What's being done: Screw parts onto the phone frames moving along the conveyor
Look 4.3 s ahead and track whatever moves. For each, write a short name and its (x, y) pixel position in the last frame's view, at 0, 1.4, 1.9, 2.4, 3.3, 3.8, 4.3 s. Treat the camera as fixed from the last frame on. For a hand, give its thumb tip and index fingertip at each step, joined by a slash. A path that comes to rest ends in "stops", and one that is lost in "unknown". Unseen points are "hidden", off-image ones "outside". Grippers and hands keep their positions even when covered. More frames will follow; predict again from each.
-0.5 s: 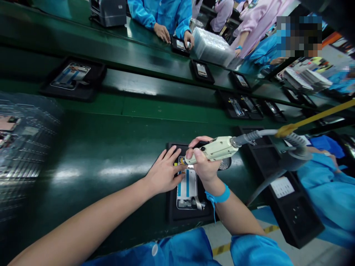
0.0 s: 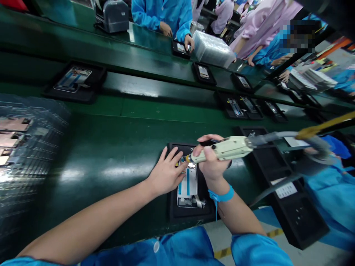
pale green electric screwdriver: (226, 149) (260, 149) (268, 152) (256, 135) stops
black tray with phone frame: (233, 106) (233, 106) (222, 103) (174, 189) stops
left hand: (185, 176)/(188, 165) (226, 117)/(224, 111) (203, 119)/(203, 117) (145, 232)/(153, 226) outside outside unknown
right hand: (205, 147)/(209, 139) (243, 146)/(248, 140) (249, 148)/(253, 143) (230, 169)/(236, 158) (169, 166)/(167, 166) (171, 164)/(167, 164) (178, 192)/(168, 183)

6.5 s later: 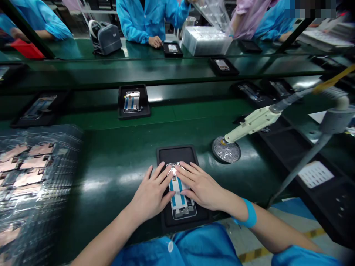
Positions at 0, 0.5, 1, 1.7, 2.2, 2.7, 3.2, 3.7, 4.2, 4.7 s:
small copper and black plate: (174, 170) (171, 170) (172, 169) (172, 170) (171, 169) (172, 169) (172, 169) (173, 169) (193, 161) (193, 161)
left hand: (173, 192)/(177, 173) (174, 176)/(175, 162) (171, 175)/(173, 166) (171, 175)/(173, 166) (170, 174)/(172, 164) (170, 175)/(174, 165) (170, 175)/(173, 166) (170, 175)/(172, 166) (186, 164)/(187, 157) (185, 165)/(188, 157)
right hand: (182, 192)/(173, 172) (180, 189)/(172, 172) (180, 190)/(173, 172) (180, 189)/(173, 172) (180, 189)/(174, 172) (181, 189)/(173, 172) (180, 189)/(173, 172) (187, 184)/(178, 171) (234, 117)/(239, 109) (232, 123)/(239, 117)

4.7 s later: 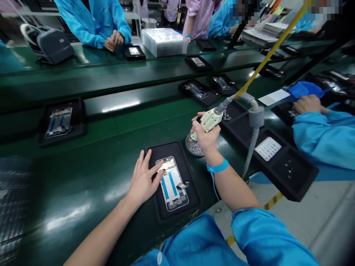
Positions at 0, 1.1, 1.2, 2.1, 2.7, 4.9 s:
pale green electric screwdriver: (210, 120) (200, 133) (184, 140) (166, 152) (208, 134) hidden
black tray with phone frame: (173, 182) (173, 182) (173, 182) (173, 182) (171, 184) (94, 122)
black tray with phone frame: (198, 92) (198, 92) (198, 92) (198, 92) (198, 92) (163, 200)
left hand: (161, 171)/(163, 162) (168, 181)/(170, 167) (169, 182)/(171, 168) (169, 181)/(172, 169) (188, 222)/(183, 186) outside/(150, 249)
right hand: (194, 121)/(198, 115) (185, 132)/(189, 124) (172, 140)/(176, 132) (156, 155)/(160, 145) (189, 135)/(192, 126) unknown

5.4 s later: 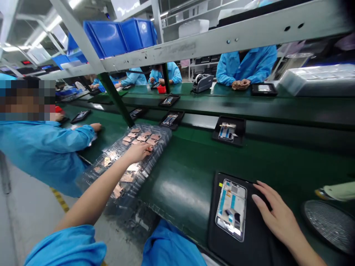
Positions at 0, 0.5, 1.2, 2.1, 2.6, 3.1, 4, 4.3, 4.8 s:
pale green electric screwdriver: (339, 192) (339, 192) (339, 192) (339, 192) (339, 192) (339, 192) (339, 192) (339, 192) outside
small copper and black plate: (149, 149) (175, 146) (244, 182) (237, 183) (234, 184) (236, 185) (235, 185) (235, 185) (273, 196)
left hand: (148, 151)/(153, 148) (172, 153)/(178, 144) (228, 193)/(232, 188) (228, 198)/(234, 195) (228, 198)/(235, 187) (230, 200)/(234, 187) (234, 189)/(237, 183) (234, 192)/(236, 182) (247, 198)/(250, 187)
right hand: (256, 196)/(253, 187) (295, 200)/(284, 188) (254, 185)/(250, 184) (245, 185)/(239, 183) (242, 186)/(236, 181) (238, 204)/(236, 187) (239, 203)/(236, 185) (239, 203)/(236, 184) outside

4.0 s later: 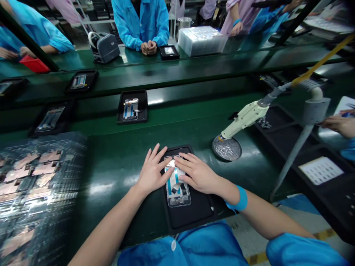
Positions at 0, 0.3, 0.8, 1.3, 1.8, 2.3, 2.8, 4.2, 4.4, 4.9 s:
pale green electric screwdriver: (245, 119) (245, 119) (252, 116) (250, 122) (249, 122) (250, 121) (209, 142) (246, 136) (266, 130) (298, 130)
black tray with phone frame: (186, 188) (186, 188) (186, 188) (186, 188) (186, 188) (186, 188) (186, 188) (206, 186) (205, 180) (164, 101)
small copper and black plate: (172, 163) (172, 163) (195, 159) stops
left hand: (172, 167)/(173, 159) (173, 170)/(172, 158) (183, 168)/(182, 156) (181, 174)/(188, 156) (185, 174)/(191, 157) (187, 176)/(196, 165) (190, 179)/(198, 165) (207, 218)/(204, 183) (206, 221)/(199, 180) (166, 118)/(167, 112)
right hand: (179, 177)/(173, 162) (179, 177)/(172, 162) (233, 120)/(248, 106) (229, 123)/(235, 118) (228, 122)/(234, 117) (235, 120)/(240, 116) (202, 142)/(207, 134) (237, 133)/(240, 126) (248, 129)/(251, 124) (257, 130)/(261, 125)

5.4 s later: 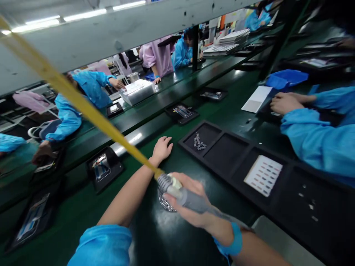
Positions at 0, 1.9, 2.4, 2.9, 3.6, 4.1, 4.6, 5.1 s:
pale green electric screwdriver: (174, 188) (145, 193) stops
small copper and black plate: hidden hidden outside outside (125, 227) (120, 261) (124, 261) (127, 259)
left hand: (171, 144)/(171, 138) outside outside outside (126, 243)/(127, 243) outside outside outside/(128, 260)
right hand: (169, 195)/(167, 178) outside/(114, 246) (128, 233)/(125, 229) outside (124, 233)/(121, 226) (126, 254)/(125, 257) (129, 255)/(128, 261) outside/(125, 262)

